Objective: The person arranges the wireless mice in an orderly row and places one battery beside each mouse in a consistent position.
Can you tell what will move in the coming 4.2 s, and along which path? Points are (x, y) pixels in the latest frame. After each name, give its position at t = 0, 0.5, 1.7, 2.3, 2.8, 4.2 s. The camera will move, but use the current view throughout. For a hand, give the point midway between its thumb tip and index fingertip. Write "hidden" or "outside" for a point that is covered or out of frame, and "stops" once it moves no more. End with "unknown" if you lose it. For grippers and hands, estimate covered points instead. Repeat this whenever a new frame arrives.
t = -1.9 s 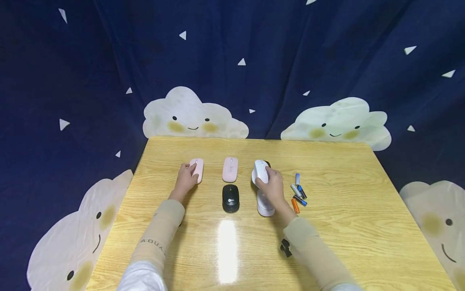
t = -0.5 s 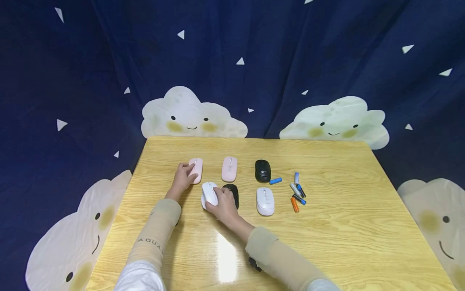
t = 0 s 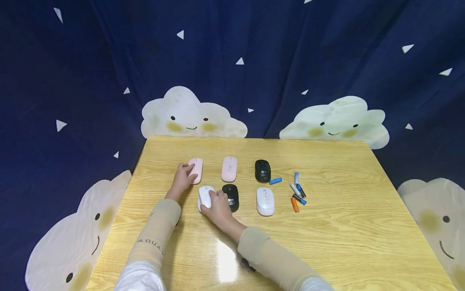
right hand: (208, 199) (206, 201) (237, 183) (262, 191) (263, 196) (263, 196)

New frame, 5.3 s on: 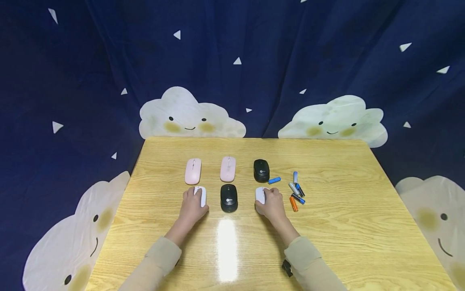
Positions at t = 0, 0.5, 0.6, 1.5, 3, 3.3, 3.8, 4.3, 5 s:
bright blue battery: (274, 179) (274, 179) (274, 179) (274, 179) (273, 181) (273, 181) (272, 182) (273, 176) (275, 166)
right hand: (262, 195) (262, 196) (262, 196) (262, 195) (272, 182) (271, 182) (271, 182) (273, 175) (277, 167)

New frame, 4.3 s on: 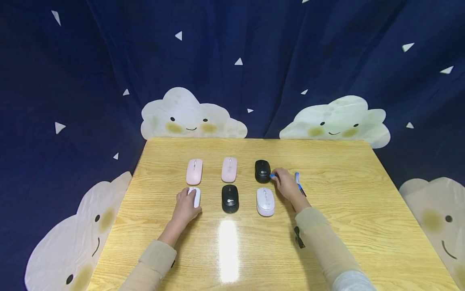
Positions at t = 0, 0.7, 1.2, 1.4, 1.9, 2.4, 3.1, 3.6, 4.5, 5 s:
bright blue battery: (274, 176) (277, 167) (274, 168) (273, 170) stops
right hand: (274, 176) (278, 167) (276, 170) (275, 171) (274, 171) (275, 171) (276, 168) (284, 160) (299, 173) (299, 175)

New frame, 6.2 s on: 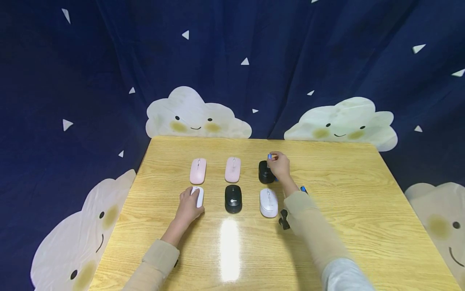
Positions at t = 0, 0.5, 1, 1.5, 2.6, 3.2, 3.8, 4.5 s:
pale blue battery: (270, 158) (256, 162) (247, 168) (244, 172) stops
right hand: (272, 157) (257, 161) (249, 166) (245, 168) (246, 169) (246, 166) (259, 164) (297, 177)

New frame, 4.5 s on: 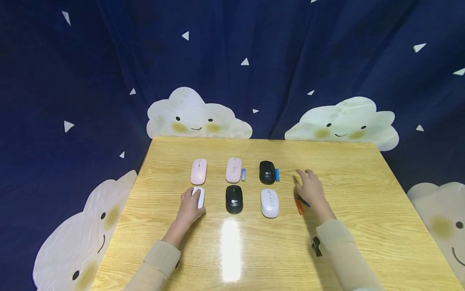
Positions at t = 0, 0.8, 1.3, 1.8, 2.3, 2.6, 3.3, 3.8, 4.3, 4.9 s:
black and blue battery: (306, 192) (306, 191) (307, 191) (302, 183) (273, 171) (251, 167) (224, 168) (217, 172) (213, 174) (214, 175)
right hand: (298, 177) (306, 188) (307, 190) (302, 182) (271, 171) (250, 166) (225, 168) (218, 171) (215, 173) (216, 174)

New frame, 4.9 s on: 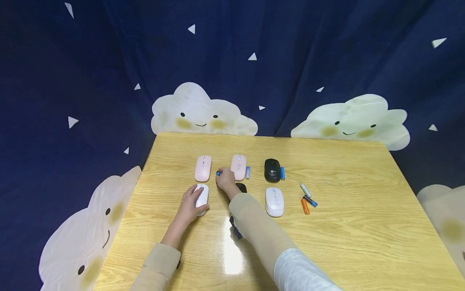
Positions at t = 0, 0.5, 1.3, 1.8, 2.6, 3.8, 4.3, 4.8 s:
right hand: (220, 172) (220, 172) (219, 172) (219, 172) (231, 166) (302, 182) (305, 186) (305, 185)

